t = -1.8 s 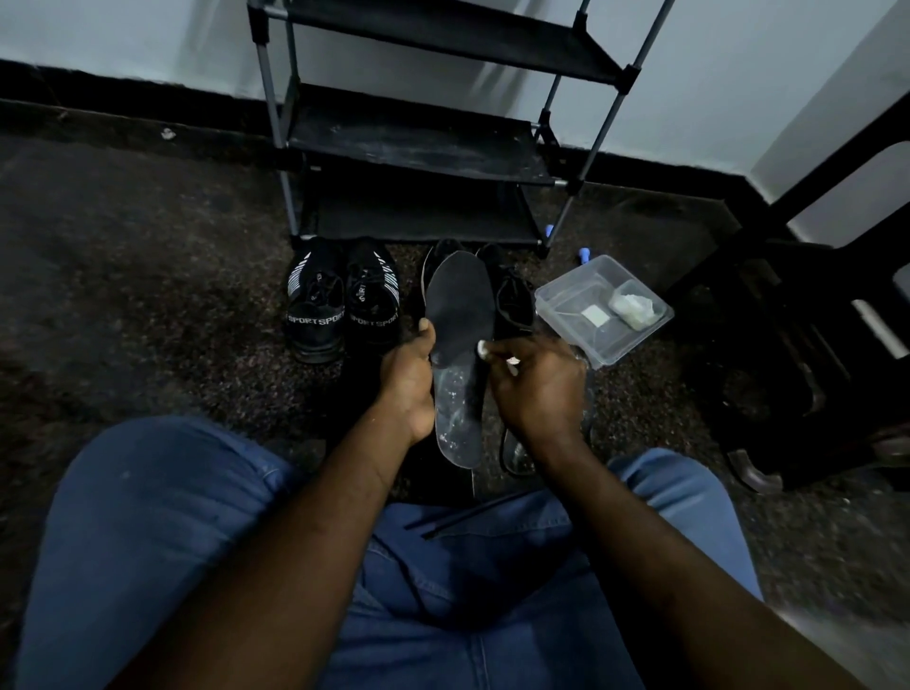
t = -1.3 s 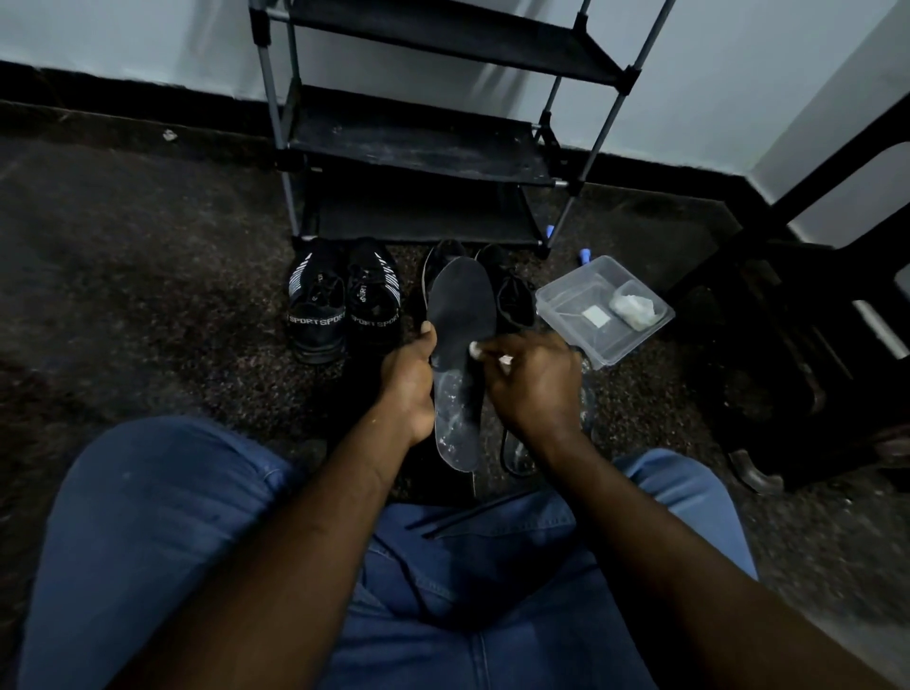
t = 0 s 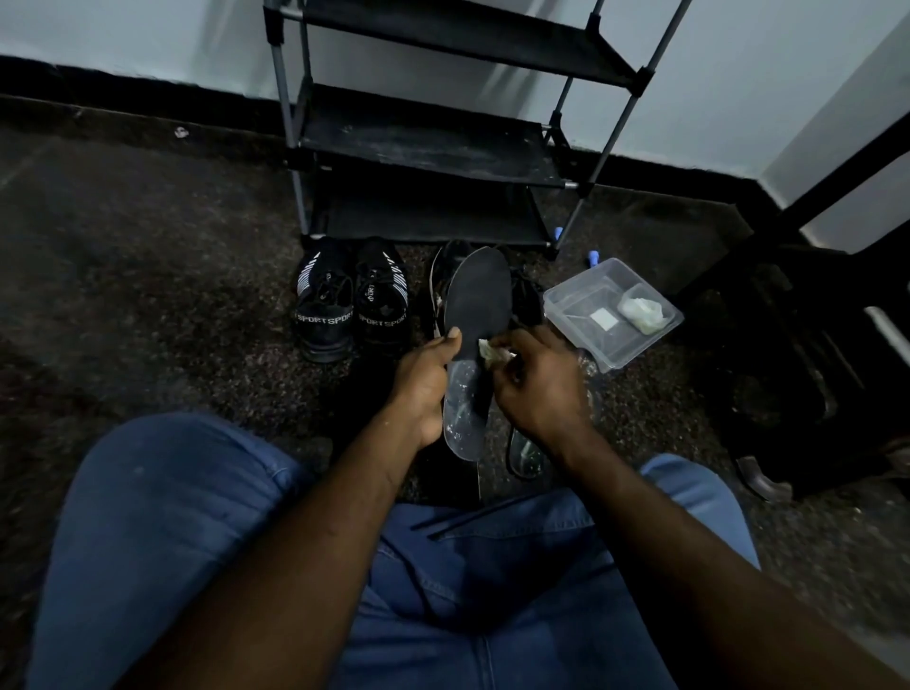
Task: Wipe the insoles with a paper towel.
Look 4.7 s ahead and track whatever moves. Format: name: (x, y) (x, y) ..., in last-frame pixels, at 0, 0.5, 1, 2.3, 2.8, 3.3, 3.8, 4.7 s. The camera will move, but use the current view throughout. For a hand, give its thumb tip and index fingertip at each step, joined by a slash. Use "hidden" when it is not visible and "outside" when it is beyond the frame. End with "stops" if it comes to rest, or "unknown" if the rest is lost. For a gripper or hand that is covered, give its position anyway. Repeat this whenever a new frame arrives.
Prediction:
black insole: (471, 353) (478, 330) (484, 328) (467, 349) (477, 360) (486, 354) (474, 360) (476, 355)
folded white paper towel: (492, 354) (465, 358) (460, 362) (484, 354) (492, 344) (490, 339) (483, 349) (469, 367)
left hand: (461, 335)/(480, 342) (463, 337)/(489, 351) (465, 333)/(497, 347) (460, 335)/(470, 338) (472, 350)/(485, 346) (477, 349)/(487, 349) (472, 361)/(482, 364) (466, 355)/(479, 344)
right hand: (501, 362)/(495, 347) (477, 363)/(479, 359) (469, 359)/(468, 358) (492, 356)/(493, 352) (505, 346)/(506, 345) (505, 343)/(509, 342) (479, 369)/(479, 367) (482, 375)/(485, 370)

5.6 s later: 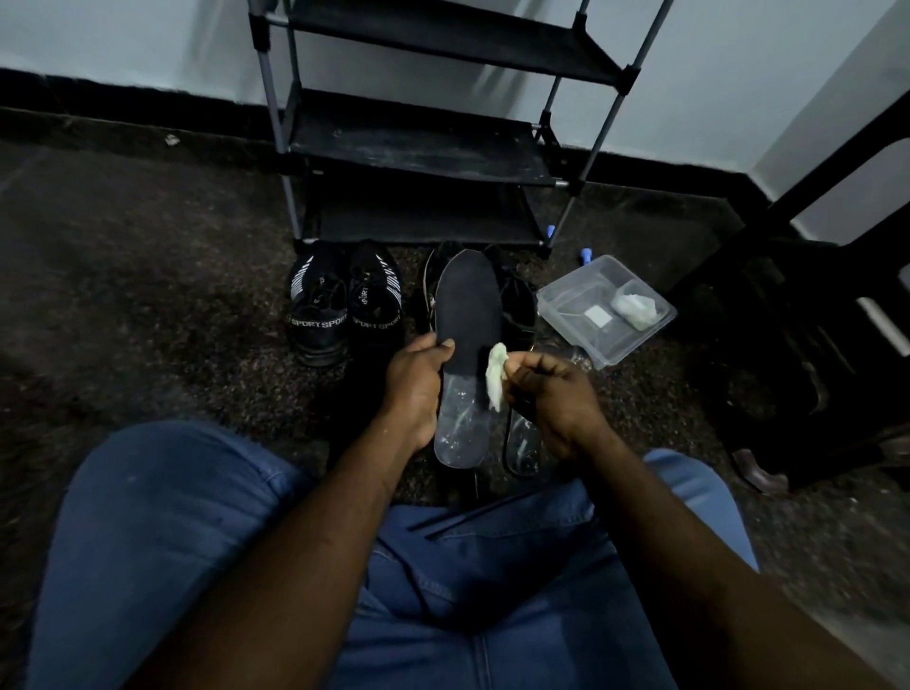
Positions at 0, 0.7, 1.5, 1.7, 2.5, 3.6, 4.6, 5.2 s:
black insole: (466, 356) (480, 327) (473, 330) (473, 333) (468, 337) (471, 335) (463, 330) (460, 327)
folded white paper towel: (496, 376) (494, 355) (489, 337) (486, 344) (474, 356) (458, 353) (468, 358) (480, 344)
left hand: (452, 350)/(466, 339) (474, 337)/(512, 359) (451, 321)/(508, 340) (451, 324)/(504, 344) (433, 319)/(486, 340) (442, 304)/(486, 341) (446, 328)/(486, 345) (439, 329)/(485, 344)
right hand: (508, 368)/(505, 365) (507, 348)/(502, 354) (502, 352)/(494, 334) (497, 357)/(490, 350) (484, 371)/(473, 364) (469, 365)/(463, 364) (481, 374)/(474, 372) (490, 358)/(485, 349)

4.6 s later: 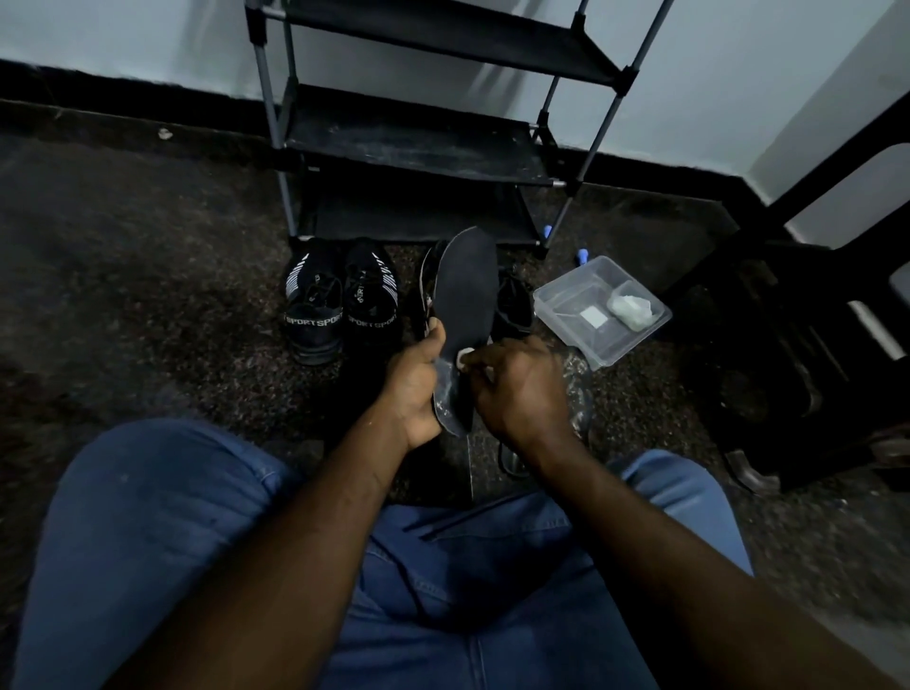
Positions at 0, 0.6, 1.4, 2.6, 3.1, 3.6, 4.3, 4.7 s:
folded white paper towel: (465, 357) (478, 343) (463, 353) (485, 340) (479, 345) (500, 371) (493, 356) (473, 349)
left hand: (443, 327)/(483, 344) (436, 327)/(482, 343) (439, 327)/(480, 341) (442, 325)/(480, 343) (450, 335)/(470, 332) (438, 328)/(459, 325) (451, 320)/(495, 333) (445, 322)/(490, 337)
right hand: (478, 373)/(471, 371) (488, 357)/(482, 348) (473, 371)/(466, 365) (497, 353)/(491, 346) (493, 360)/(484, 349) (505, 360)/(500, 360) (496, 342)/(493, 344) (487, 357)/(484, 356)

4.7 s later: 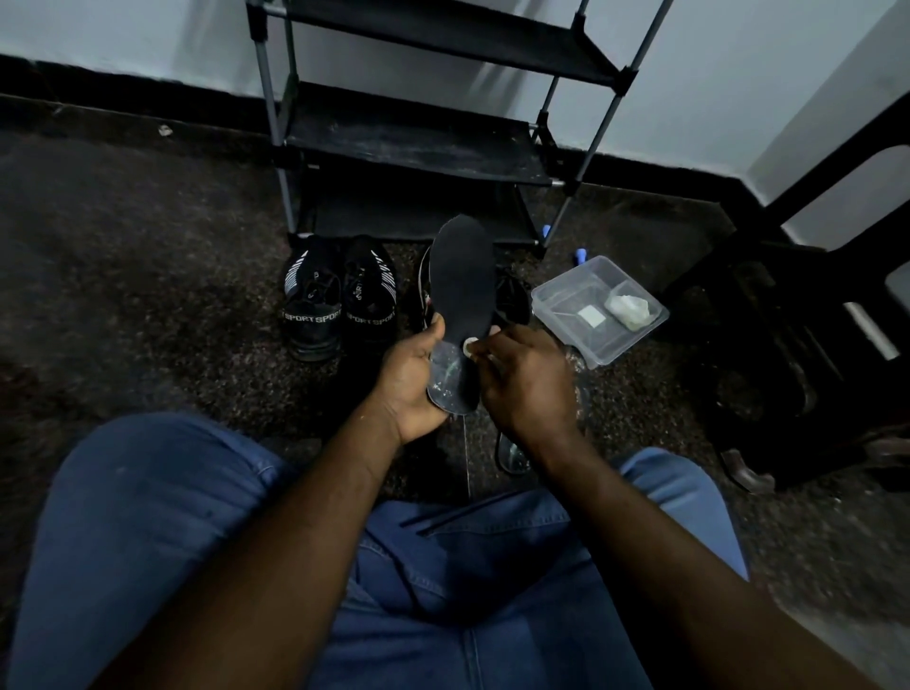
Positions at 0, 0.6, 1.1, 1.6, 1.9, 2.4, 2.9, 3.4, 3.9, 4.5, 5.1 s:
folded white paper towel: (471, 347) (466, 364) (442, 386) (463, 335) (438, 384) (457, 352) (430, 386) (445, 345) (445, 344) (445, 343) (443, 334)
left hand: (443, 320)/(488, 335) (438, 319)/(487, 335) (425, 317)/(471, 320) (440, 328)/(481, 341) (423, 313)/(470, 319) (440, 325)/(486, 336) (432, 318)/(475, 335) (437, 317)/(482, 331) (450, 318)/(486, 341) (445, 323)/(475, 336) (442, 326)/(455, 335)
right hand: (485, 355)/(482, 354) (478, 367)/(472, 365) (451, 398)/(448, 391) (476, 340)/(472, 340) (448, 393)/(444, 392) (466, 354)/(464, 354) (445, 399)/(434, 389) (459, 350)/(454, 348) (454, 385)/(441, 377) (458, 345)/(452, 342) (455, 340)/(447, 334)

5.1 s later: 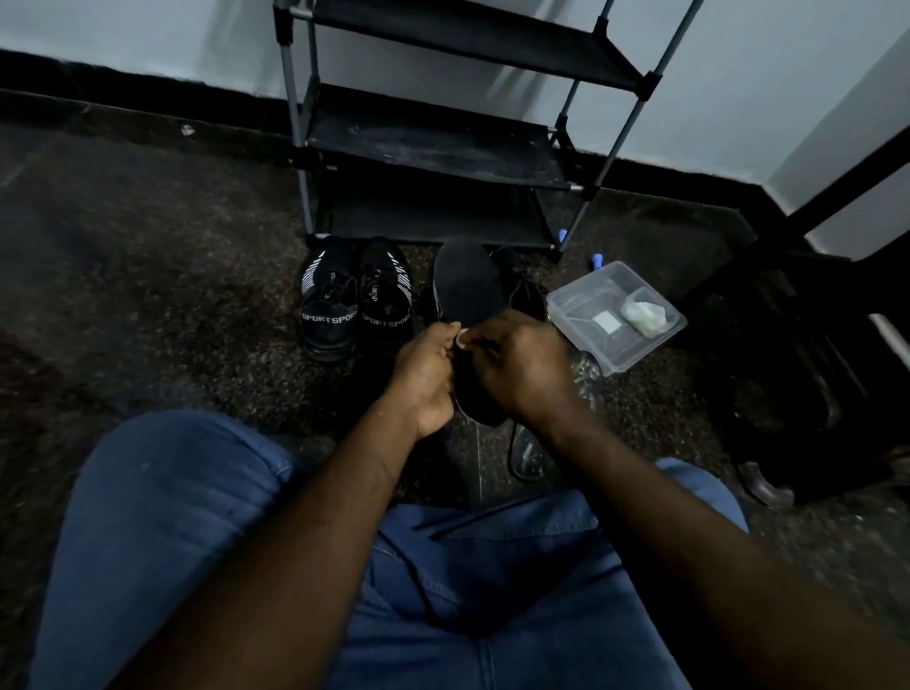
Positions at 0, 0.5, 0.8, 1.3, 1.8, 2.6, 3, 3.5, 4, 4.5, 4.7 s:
black insole: (471, 317) (475, 331) (466, 329) (462, 325) (468, 322) (473, 344) (474, 339) (464, 317) (464, 325) stops
folded white paper towel: (462, 339) (471, 337) (444, 396) (440, 381) (451, 361) (466, 389) (470, 389) (476, 389) (494, 347) (465, 372) (463, 374)
left hand: (460, 330)/(473, 339) (466, 336)/(479, 342) (450, 337)/(468, 336) (444, 331)/(463, 331) (454, 338)/(472, 346) (457, 337)/(477, 344) (460, 340)/(465, 350) (452, 311)/(469, 320) (452, 317)/(488, 323) (440, 310)/(482, 313) (438, 310)/(482, 313)
right hand: (474, 345)/(466, 338) (483, 346)/(475, 337) (457, 408)/(444, 401) (456, 389)/(439, 378) (465, 373)/(450, 364) (480, 395)/(468, 393) (452, 406)/(436, 400) (479, 390)/(474, 390) (509, 356)/(501, 347) (484, 392)/(468, 371) (479, 386)/(468, 373)

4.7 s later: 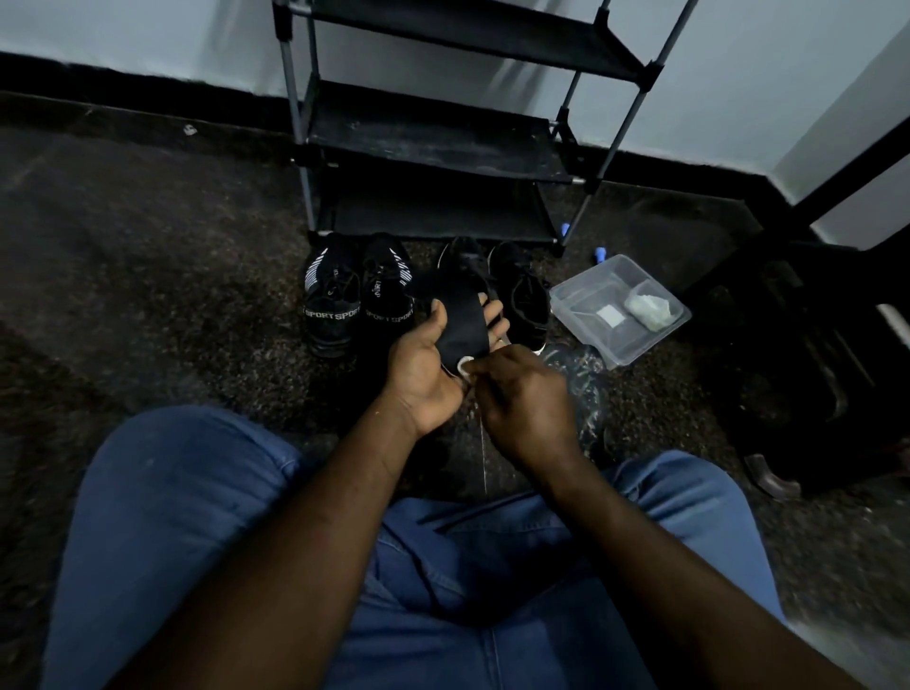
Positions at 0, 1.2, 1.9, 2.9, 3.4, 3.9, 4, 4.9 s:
black insole: (459, 316) (466, 330) (471, 320) (456, 315) (492, 308) (496, 345) (496, 345) (498, 359)
folded white paper towel: (465, 367) (464, 372) (459, 359) (498, 367) (476, 346) (485, 336) (499, 329) (507, 300)
left hand: (439, 304)/(483, 307) (448, 315)/(487, 322) (451, 316)/(503, 318) (478, 356)/(489, 337) (478, 397)/(501, 322) (492, 392)/(507, 333) (487, 393)/(503, 342) (489, 397)/(513, 326)
right hand: (481, 379)/(470, 367) (469, 393)/(467, 395) (465, 378)/(456, 368) (505, 370)/(505, 368) (497, 359)/(491, 340) (507, 345)/(495, 330) (518, 336)/(509, 322) (524, 306)/(518, 295)

